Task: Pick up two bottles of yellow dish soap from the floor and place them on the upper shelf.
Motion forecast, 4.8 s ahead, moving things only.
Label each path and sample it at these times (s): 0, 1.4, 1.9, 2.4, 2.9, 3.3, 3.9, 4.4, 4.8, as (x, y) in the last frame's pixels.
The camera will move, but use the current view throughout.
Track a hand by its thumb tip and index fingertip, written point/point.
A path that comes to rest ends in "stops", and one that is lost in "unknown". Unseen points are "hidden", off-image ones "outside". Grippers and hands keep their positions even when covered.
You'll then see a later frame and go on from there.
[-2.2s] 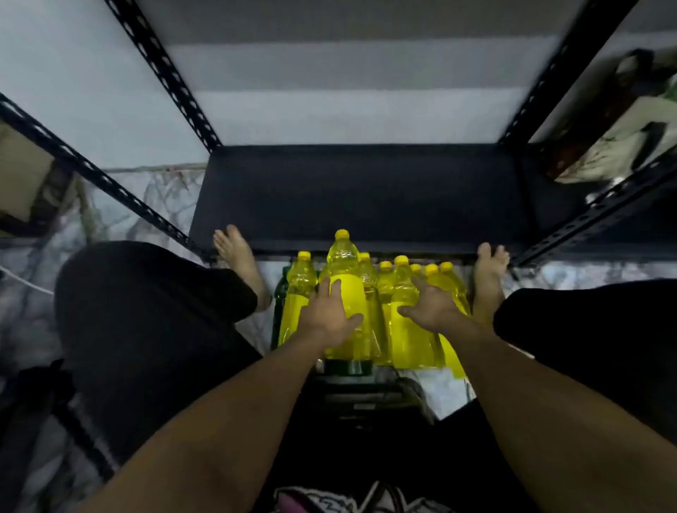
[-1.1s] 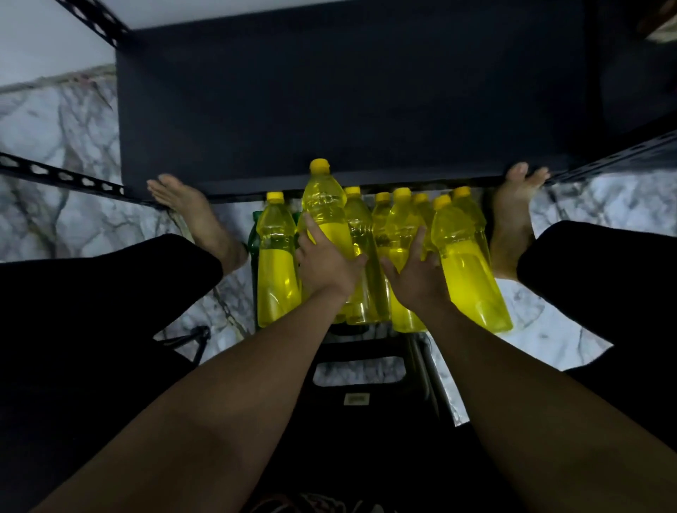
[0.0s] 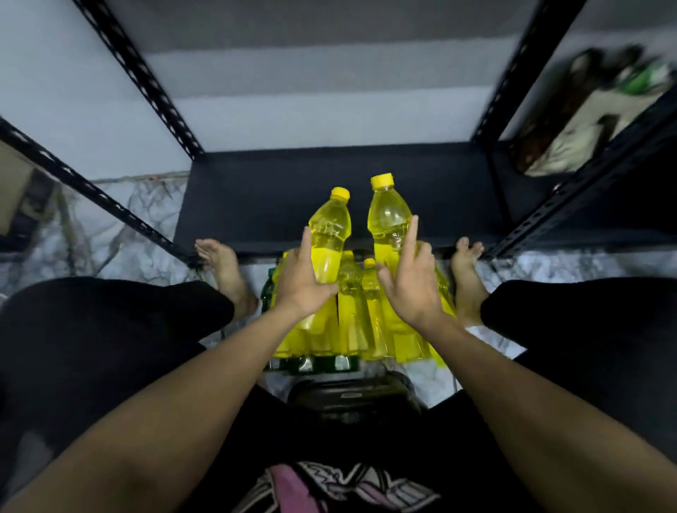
yellow dish soap bottle: (325, 259) outside outside outside outside outside outside outside outside
yellow dish soap bottle: (395, 252) outside outside outside outside outside outside outside outside

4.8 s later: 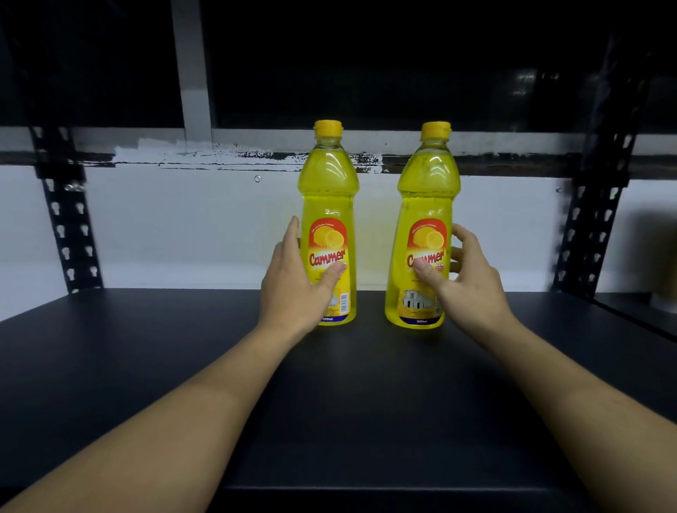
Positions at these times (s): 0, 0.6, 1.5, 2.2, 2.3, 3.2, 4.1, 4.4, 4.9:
yellow dish soap bottle: (328, 224) (327, 225) (346, 227) (461, 230) (468, 229) (482, 219) (479, 217) (475, 218) (481, 217)
yellow dish soap bottle: (424, 226) (424, 227) (453, 228) (547, 229) (551, 227) (547, 222) stops
left hand: (342, 260)/(295, 218) (360, 284)/(297, 209) (375, 289)/(322, 217) (492, 295)/(433, 216) (499, 293)/(441, 215) (507, 275)/(455, 212) (496, 273)/(451, 215) (493, 275)/(446, 218) (499, 278)/(457, 211)
right hand: (415, 256)/(446, 222) (386, 274)/(453, 218) (422, 274)/(487, 219) (512, 281)/(569, 235) (518, 277)/(572, 234) (522, 269)/(576, 233) (519, 265)/(573, 231) (517, 275)/(579, 229) (521, 276)/(578, 230)

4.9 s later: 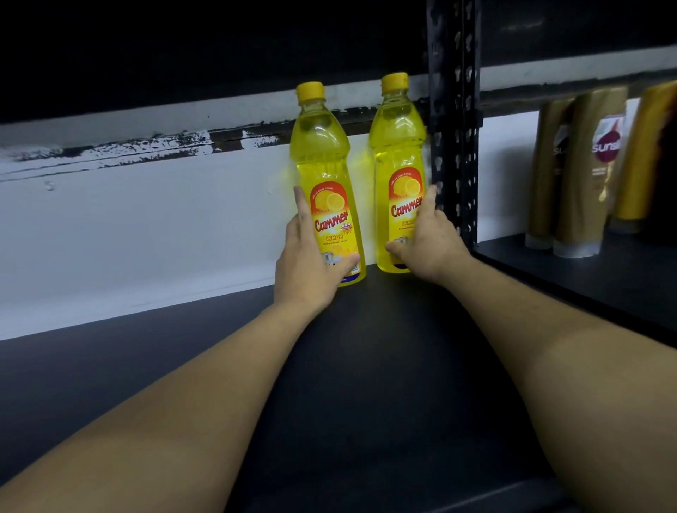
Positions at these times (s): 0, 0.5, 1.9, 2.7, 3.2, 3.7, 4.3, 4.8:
yellow dish soap bottle: (326, 186) (83, 169) stops
left hand: (359, 252)/(295, 185) (340, 291)/(301, 230) outside outside outside outside outside outside
right hand: (388, 243)/(435, 181) (366, 284)/(380, 226) outside outside outside outside outside outside

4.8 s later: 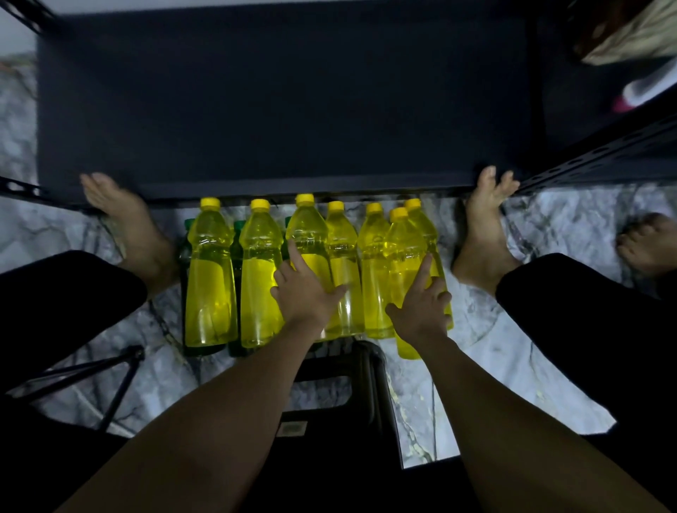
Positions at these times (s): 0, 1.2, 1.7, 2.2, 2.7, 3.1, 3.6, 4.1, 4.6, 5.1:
yellow dish soap bottle: (310, 262) outside hidden hidden hidden hidden hidden hidden hidden hidden
yellow dish soap bottle: (408, 281) (444, 344) hidden hidden hidden hidden hidden hidden hidden hidden
left hand: (347, 285)/(286, 242) (186, 296)/outside unknown

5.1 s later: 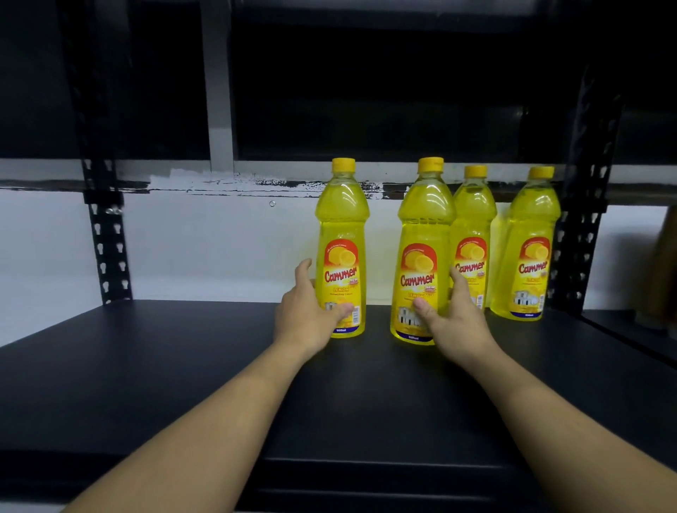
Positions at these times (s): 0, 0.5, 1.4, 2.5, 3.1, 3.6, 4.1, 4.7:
yellow dish soap bottle: (342, 250) (341, 249) (347, 254) (481, 259) (496, 253) stops
yellow dish soap bottle: (423, 252) (423, 252) (439, 255) (580, 262) (566, 255) stops
left hand: (352, 302)/(311, 260) (366, 313)/(319, 266) (375, 314)/(319, 248) (513, 319)/(444, 246) (529, 310)/(463, 244) (505, 316)/(464, 246) stops
right hand: (415, 299)/(452, 263) (410, 300)/(453, 266) (410, 304)/(479, 253) (541, 313)/(616, 263) (531, 310)/(604, 259) (539, 322)/(605, 262) (540, 322)/(612, 256) (546, 324)/(605, 259)

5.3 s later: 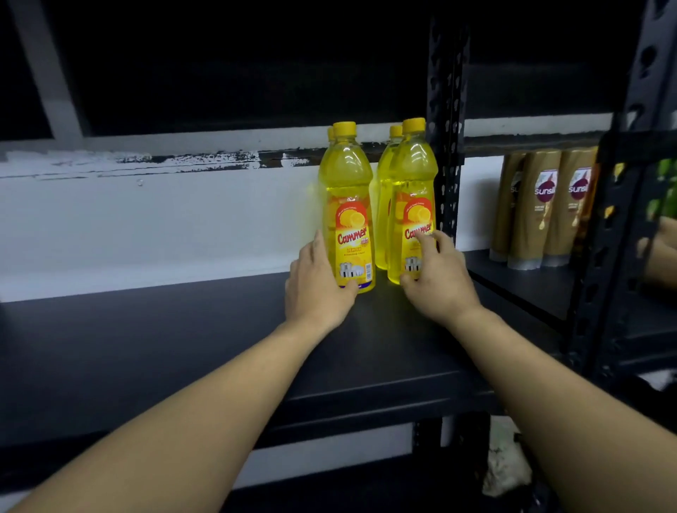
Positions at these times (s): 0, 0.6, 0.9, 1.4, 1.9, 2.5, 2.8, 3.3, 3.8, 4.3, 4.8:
left hand: (356, 281)/(320, 232) (261, 495)/(261, 418) outside outside outside outside outside outside outside outside outside
right hand: (405, 275)/(419, 228) (299, 464)/(299, 404) outside outside outside outside outside outside outside outside outside

